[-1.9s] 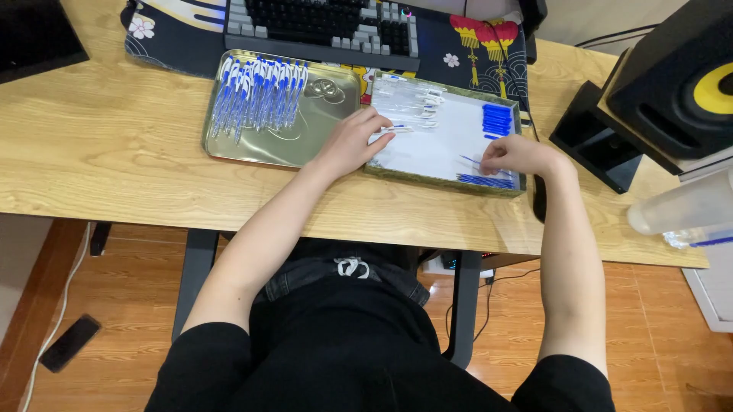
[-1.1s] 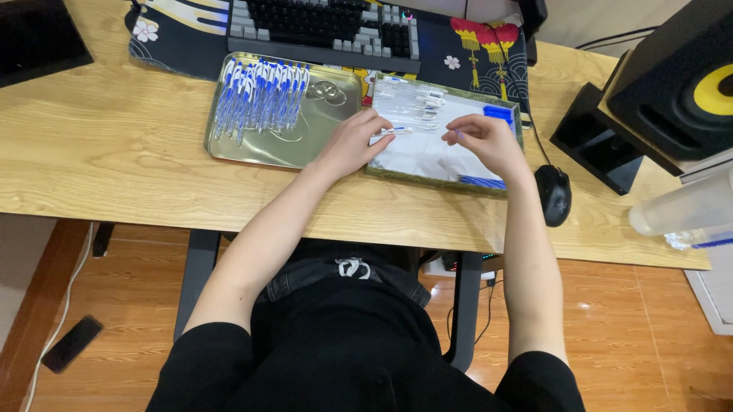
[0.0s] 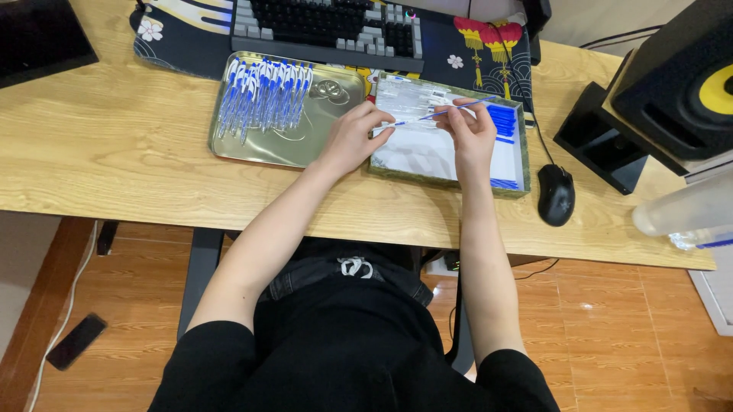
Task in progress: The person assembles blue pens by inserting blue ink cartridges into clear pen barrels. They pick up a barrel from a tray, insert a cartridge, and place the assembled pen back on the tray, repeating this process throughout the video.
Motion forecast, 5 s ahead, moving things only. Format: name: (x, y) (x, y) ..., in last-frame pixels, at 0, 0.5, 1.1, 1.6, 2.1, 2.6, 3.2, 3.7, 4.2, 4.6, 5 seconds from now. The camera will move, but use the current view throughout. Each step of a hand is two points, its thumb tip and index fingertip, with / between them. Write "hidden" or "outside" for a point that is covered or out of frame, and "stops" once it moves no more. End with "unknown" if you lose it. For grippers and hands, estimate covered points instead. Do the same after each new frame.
thin blue ink cartridge: (451, 110) (459, 107) (439, 118) (435, 118) (425, 114) (417, 116) hidden hidden hidden hidden hidden
short blue pen plunger: (504, 141) (504, 141) (504, 141) (504, 141) (504, 141) (504, 141) (504, 141) (504, 141) (494, 137) (484, 146) (481, 131)
right hand: (453, 110)/(453, 101) (458, 108)/(456, 103) (433, 120)/(425, 121) (442, 114)/(444, 104) (459, 109)/(459, 108) (444, 113)/(448, 110) (453, 129)/(451, 127) (501, 145)/(503, 144) (497, 145)/(496, 140) (486, 149)/(484, 146) (477, 134)/(472, 121)

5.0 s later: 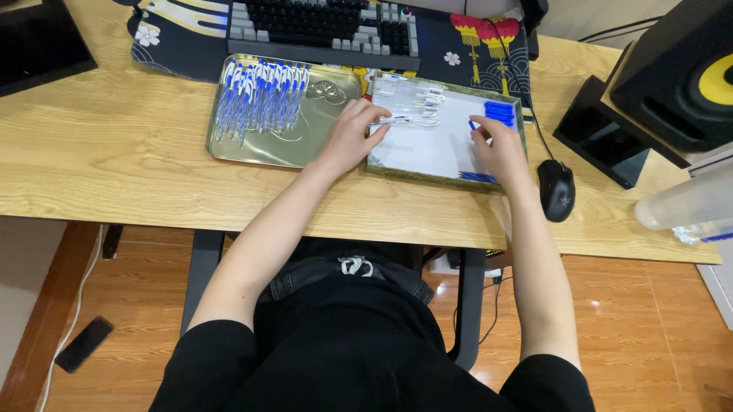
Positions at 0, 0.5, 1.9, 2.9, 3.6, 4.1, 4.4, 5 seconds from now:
short blue pen plunger: (475, 129) (454, 112) (429, 116) (428, 122) (413, 124) (409, 128) (407, 130) (388, 98)
left hand: (387, 128)/(389, 119) (386, 126)/(387, 117) (389, 131)/(391, 124) (390, 129)/(392, 124) (389, 129)/(391, 124) (389, 130)/(392, 125) (388, 130)/(391, 125) (382, 125)/(386, 85)
right hand: (475, 132)/(470, 119) (458, 111)/(462, 103) (422, 115)/(423, 114) (419, 120)/(418, 118) (424, 118)/(420, 120) (418, 123)/(415, 127) (417, 127)/(414, 129) (452, 113)/(434, 117)

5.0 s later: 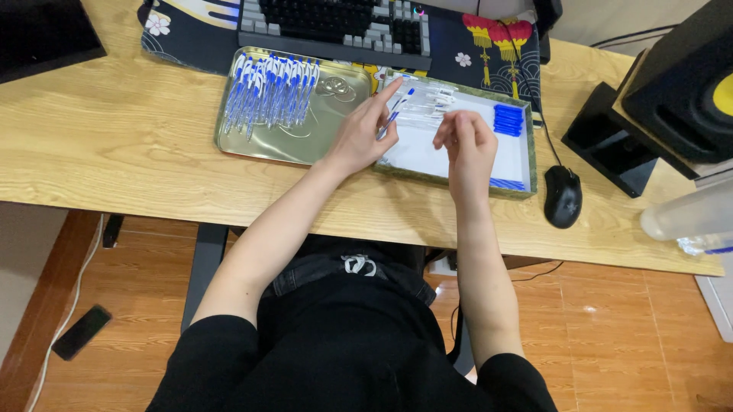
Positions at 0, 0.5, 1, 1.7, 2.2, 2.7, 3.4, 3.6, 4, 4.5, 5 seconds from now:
clear pen barrel with white clip: (391, 119) (388, 132) (384, 136) (385, 120) (383, 115) (376, 130) hidden hidden hidden hidden hidden
left hand: (393, 123)/(399, 82) (394, 133)/(413, 95) (389, 137)/(407, 101) (389, 118)/(398, 86) (391, 113)/(383, 69) (385, 122)/(394, 96) (318, 81)/(315, 71) (292, 76)/(290, 51) (357, 78)/(342, 85) (394, 130)/(377, 143) (394, 130)/(376, 145)
right hand: (465, 113)/(447, 116) outside outside (531, 390)/(522, 394) (539, 398)/(525, 403) (352, 223)/(345, 220) (358, 216)/(346, 214) (356, 218)/(346, 214) (360, 207)/(351, 205) (422, 135)/(424, 125) (424, 133)/(427, 126)

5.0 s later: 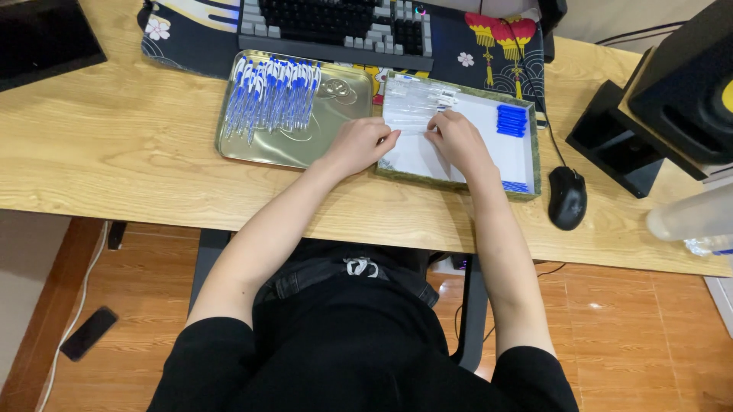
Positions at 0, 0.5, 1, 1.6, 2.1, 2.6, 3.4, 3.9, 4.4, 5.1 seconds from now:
clear pen barrel with white clip: (415, 132) (416, 127) (387, 113) (395, 120) (394, 123) (393, 125) stops
left hand: (398, 135)/(380, 149) (399, 134)/(398, 130) (390, 106)/(401, 91) (397, 126)/(410, 107) (398, 125)/(411, 106) (396, 127)/(408, 110) (399, 136)/(404, 125) stops
right hand: (429, 135)/(431, 128) (432, 127)/(433, 123) (405, 133)/(400, 128) (390, 164)/(389, 158) (388, 163)/(389, 157) (389, 158)/(393, 153) (406, 139)/(408, 130) (413, 127)/(408, 124) (413, 129)/(412, 120) (428, 119)/(427, 113)

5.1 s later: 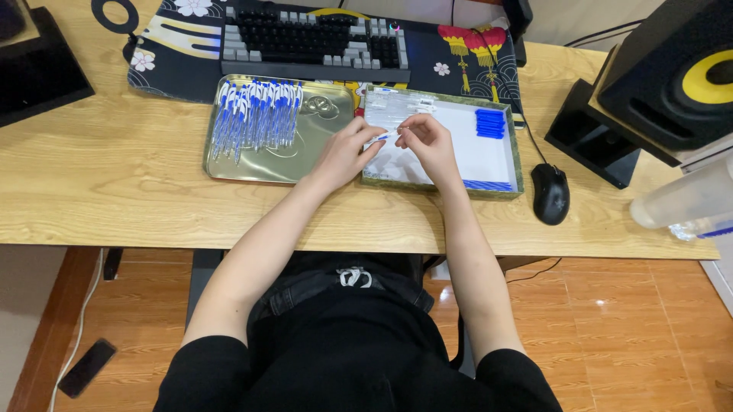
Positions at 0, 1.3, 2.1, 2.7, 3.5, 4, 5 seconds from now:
clear pen barrel with white clip: (376, 141) (375, 141) (375, 139) (380, 144) (376, 140) (373, 141) (380, 156)
thin blue ink cartridge: hidden hidden hidden hidden (484, 184) (482, 176) (419, 162)
left hand: (380, 145)/(385, 135) (378, 145)/(385, 135) (380, 143)/(388, 132) (383, 148)/(393, 136) (384, 145)/(387, 135) (381, 146)/(384, 137) (388, 161)/(391, 154)
right hand: (404, 130)/(403, 125) (400, 132)/(401, 128) (396, 134)/(397, 129) (395, 149)/(399, 146) (470, 187)/(465, 185) (468, 179)/(466, 177) (412, 164)/(405, 163)

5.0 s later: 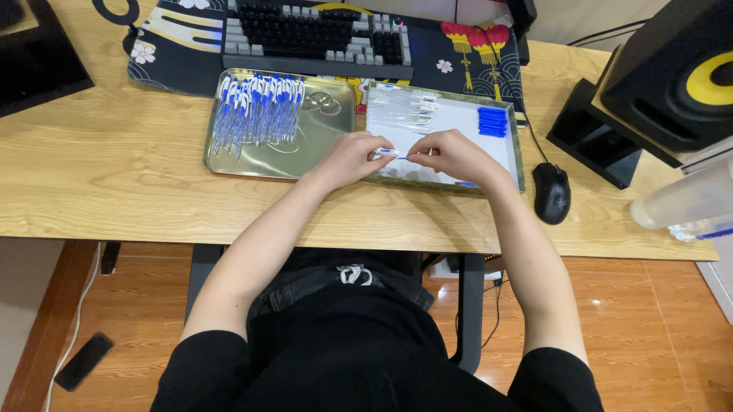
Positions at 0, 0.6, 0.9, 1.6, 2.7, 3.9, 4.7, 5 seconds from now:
clear pen barrel with white clip: (381, 152) (382, 156) (379, 156) (381, 155) (377, 140) (380, 140) (378, 136) (377, 133)
thin blue ink cartridge: (421, 159) (420, 154) (415, 154) (422, 141) (427, 131) (425, 132) (428, 128) (422, 127)
left hand: (390, 158)/(393, 150) (385, 162)/(394, 154) (384, 164)/(389, 153) (386, 164)/(388, 153) (391, 141)/(393, 135) (388, 142)/(402, 133) (384, 140)/(389, 132) (385, 138)/(388, 129)
right hand: (414, 160)/(407, 159) (411, 157)/(405, 154) (414, 161)/(408, 151) (419, 145)/(417, 137) (432, 131)/(428, 122) (433, 129)/(421, 131) (451, 124)/(444, 122) (447, 124)/(440, 123)

